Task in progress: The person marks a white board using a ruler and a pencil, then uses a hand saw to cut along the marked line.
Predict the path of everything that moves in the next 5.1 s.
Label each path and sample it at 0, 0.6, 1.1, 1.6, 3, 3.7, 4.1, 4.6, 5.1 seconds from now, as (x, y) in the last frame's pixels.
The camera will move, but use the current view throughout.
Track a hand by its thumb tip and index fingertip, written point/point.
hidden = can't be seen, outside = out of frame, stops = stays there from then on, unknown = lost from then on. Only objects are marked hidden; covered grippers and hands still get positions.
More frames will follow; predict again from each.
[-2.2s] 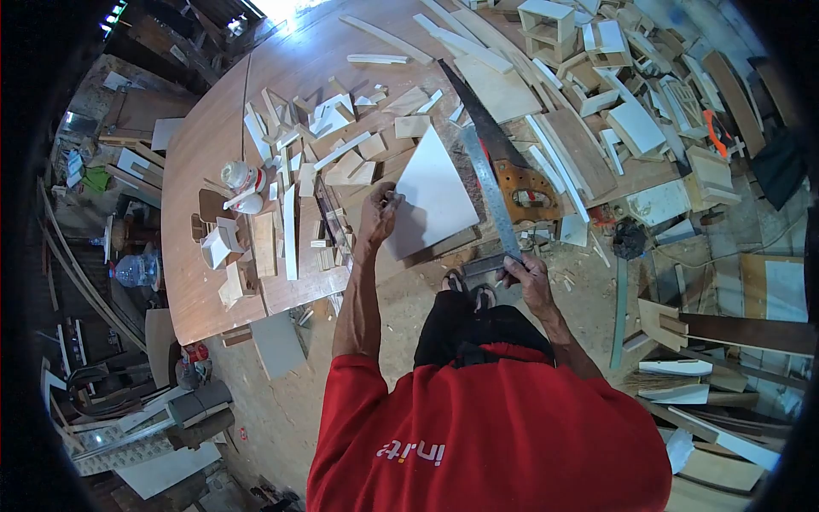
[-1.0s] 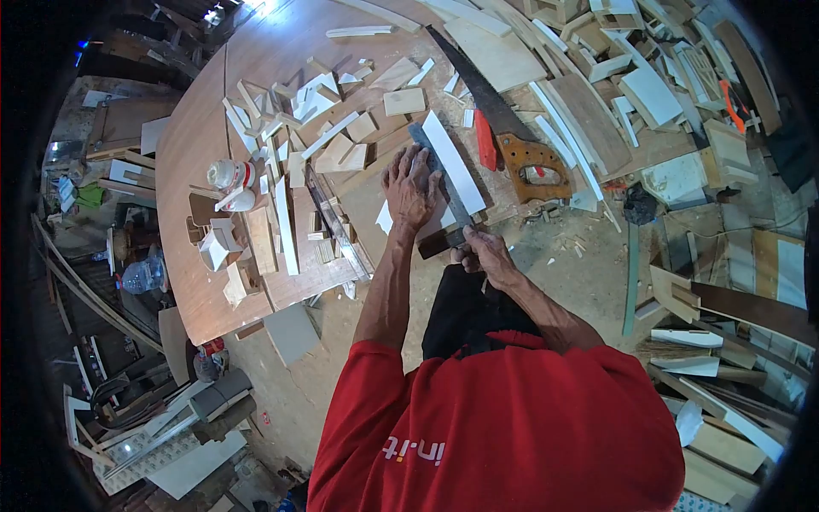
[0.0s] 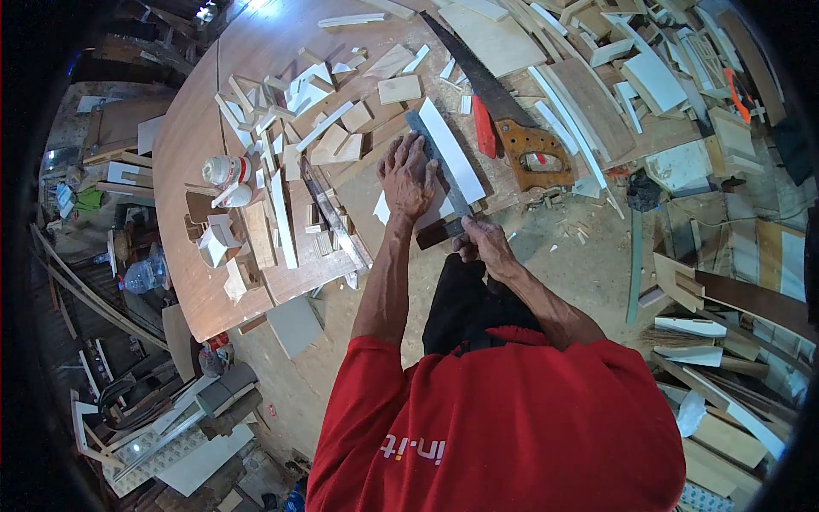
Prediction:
white board: hidden (441, 172) (441, 172) (441, 172) (429, 176) (429, 179) (440, 169) (420, 180) (434, 173)
metal try square ruler: (443, 179) (444, 180) (444, 177) (444, 177) (443, 172) (429, 147) (439, 153) (438, 163) (437, 173)
dark pencil: (316, 202) (316, 202) (316, 202) (316, 202) (316, 202) (316, 202) (313, 182) (299, 126) (537, 121)
right hand: (466, 217)/(459, 234) (466, 218)/(459, 233) (467, 217)/(461, 233) (467, 217)/(462, 233) (468, 189)/(479, 201) (307, 191)/(307, 183) (305, 189)/(311, 183) (296, 105)/(302, 102) (537, 129)/(525, 109)

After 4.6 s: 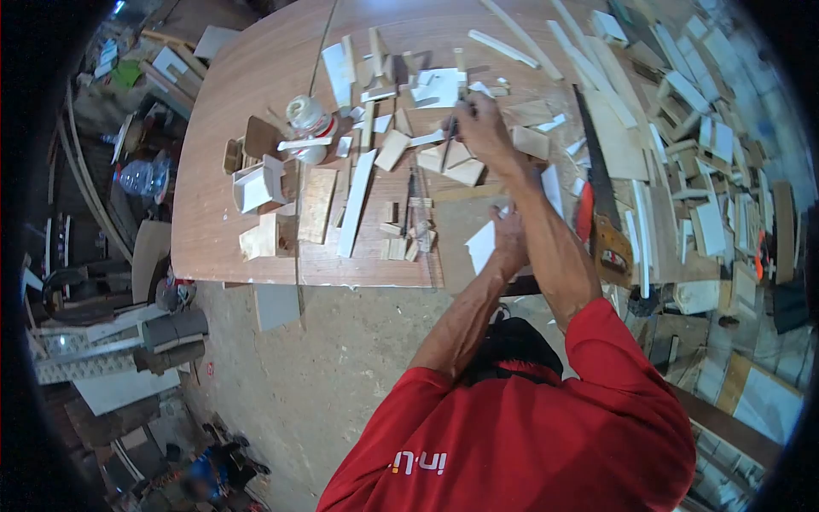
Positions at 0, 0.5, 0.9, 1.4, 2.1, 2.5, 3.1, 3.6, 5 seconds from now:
white board: (512, 230) (531, 232) stops
dark pencil: (454, 128) (639, 235) (611, 260) (598, 239) (569, 202) (571, 213) (575, 287) (582, 303) (564, 202)
right hand: (456, 105)/(457, 105) (636, 242)/(633, 221) (611, 250)/(601, 239) (594, 228)/(583, 221) (562, 196)/(559, 187) (567, 204)/(562, 196) (574, 281)/(569, 274) (581, 297)/(577, 287) (561, 198)/(555, 187)

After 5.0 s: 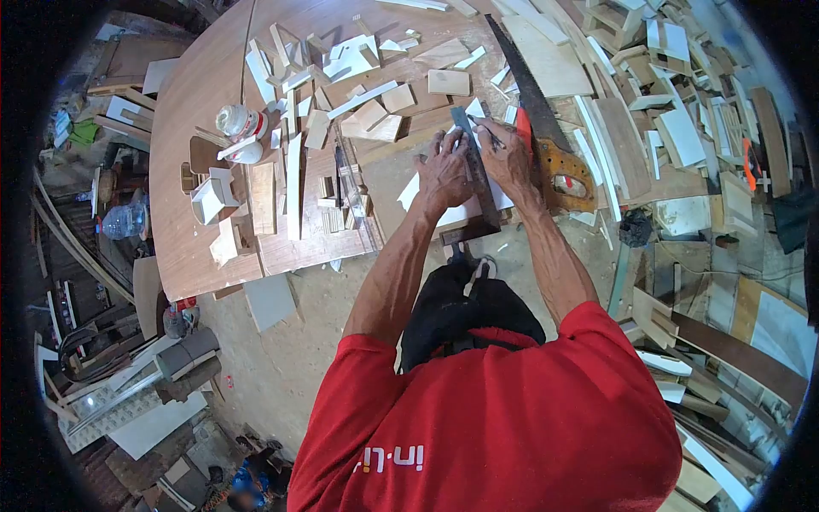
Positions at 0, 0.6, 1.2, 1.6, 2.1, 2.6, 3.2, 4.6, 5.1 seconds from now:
white board: (467, 177) (467, 176) (481, 162) (466, 168) (466, 166) (471, 168) (464, 170) stops
metal try square ruler: (479, 175) (476, 172) (481, 141) (483, 168) (484, 166) (485, 166) (484, 172) (626, 141) (631, 142)
dark pencil: (489, 133) (523, 248) (423, 173) (328, 179) stops
left hand: (474, 186)/(465, 136) (480, 192)/(465, 136) (470, 163)/(466, 130) (480, 193)/(465, 138) (479, 191)/(464, 138) (483, 192)/(465, 138) (477, 191)/(462, 138) (467, 167)/(455, 148) (460, 171)/(449, 148)
right hand: (481, 128)/(477, 120) (517, 240)/(512, 225) (421, 180)/(414, 162) (336, 204)/(325, 189) (347, 186)/(350, 158) (343, 181)/(345, 155) (489, 143)/(501, 139) (652, 174)/(643, 172) (638, 175)/(645, 169)

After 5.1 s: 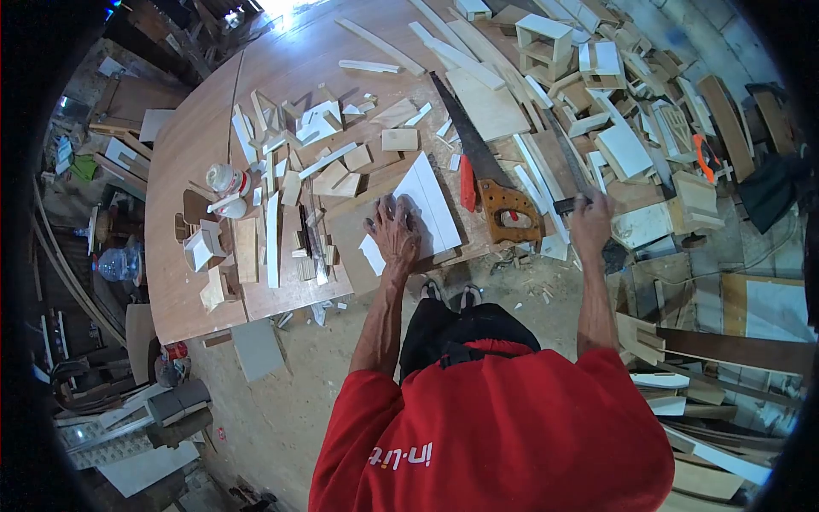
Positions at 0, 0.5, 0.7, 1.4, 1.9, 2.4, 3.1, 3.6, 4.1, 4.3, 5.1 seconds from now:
hand saw with wooden handle: (482, 164) (483, 166) (488, 162) (548, 158) (560, 172) (557, 200) (493, 242) (472, 257) (480, 258) (477, 255) (479, 263)
red utility knife: (467, 183) (467, 183) (467, 183) (467, 170) (482, 168) (480, 183) stops
left hand: (412, 218)/(402, 198) (428, 206)/(410, 190) (457, 197)/(445, 175) (474, 192)/(461, 185) (490, 183)/(480, 179) (484, 189)/(468, 176) (417, 218)/(397, 198) (425, 212)/(408, 196) (417, 216)/(402, 198) (421, 216)/(406, 199) (426, 182)/(419, 170)
right hand: (580, 195)/(587, 189) (510, 243)/(511, 221) (510, 220)/(519, 206) (579, 227)/(581, 220) (585, 242)/(586, 238) (574, 274)/(576, 271) (513, 319)/(512, 327) (492, 332)/(493, 341) (496, 333)/(496, 342) (493, 330)/(495, 340) (495, 332)/(502, 335)

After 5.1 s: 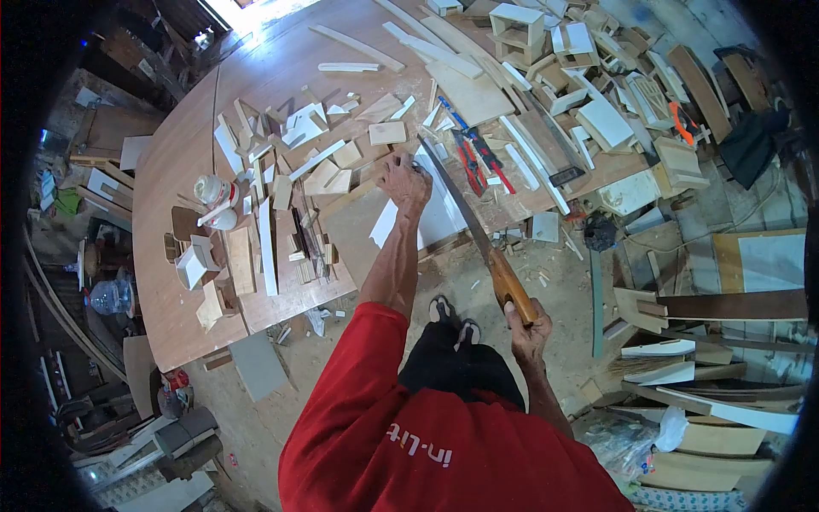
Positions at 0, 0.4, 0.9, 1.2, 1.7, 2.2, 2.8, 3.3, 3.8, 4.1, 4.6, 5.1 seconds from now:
hand saw with wooden handle: (482, 241) (476, 242) (477, 249) (476, 250) (472, 239) (471, 235) (470, 234) (474, 238) (474, 243) (469, 239) (460, 231) (464, 235)
left hand: (418, 171)/(410, 160) (417, 162)/(412, 161) (416, 164)/(408, 156) (414, 162)/(407, 157) (414, 164)/(407, 157) (414, 162)/(408, 158) (414, 167)/(405, 159) (415, 168)/(407, 158) (414, 167)/(404, 156) (418, 165)/(408, 160) (421, 189)/(416, 170) (424, 193)/(416, 172)
right hand: (508, 307)/(514, 310) (498, 306)/(508, 279) (500, 314)/(511, 284) (497, 317)/(506, 288) (496, 312)/(504, 281) (495, 306)/(502, 275) (492, 306)/(499, 270) (496, 306)/(503, 272) (496, 306)/(501, 269) (493, 306)/(498, 268) (485, 299)/(491, 263) (493, 304)/(499, 272)

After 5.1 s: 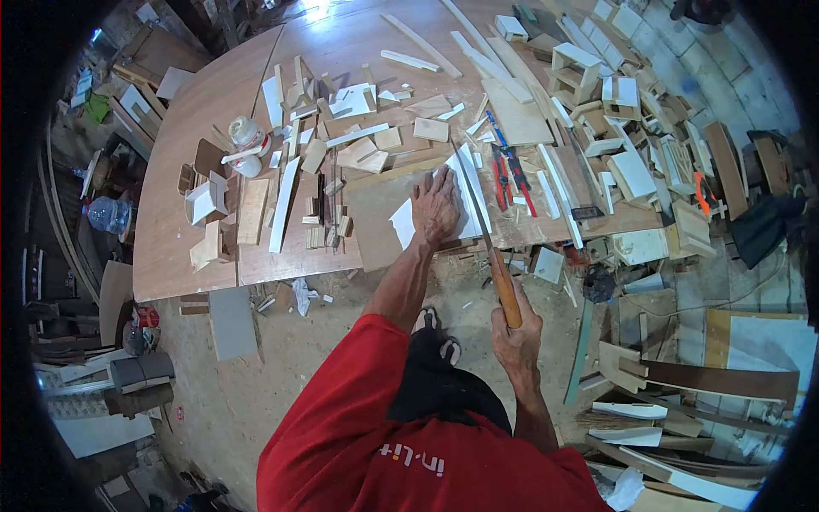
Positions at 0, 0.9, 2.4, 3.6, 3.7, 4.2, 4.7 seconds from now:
hand saw with wooden handle: (486, 236) (486, 239) (487, 227) (487, 235) (490, 240) (493, 252) (486, 237)
right hand: (498, 308)/(510, 280) (500, 309)/(509, 281) (495, 292)/(507, 263) (499, 307)/(509, 280) (502, 310)/(512, 282) (502, 321)/(515, 288) (500, 300)/(512, 269)

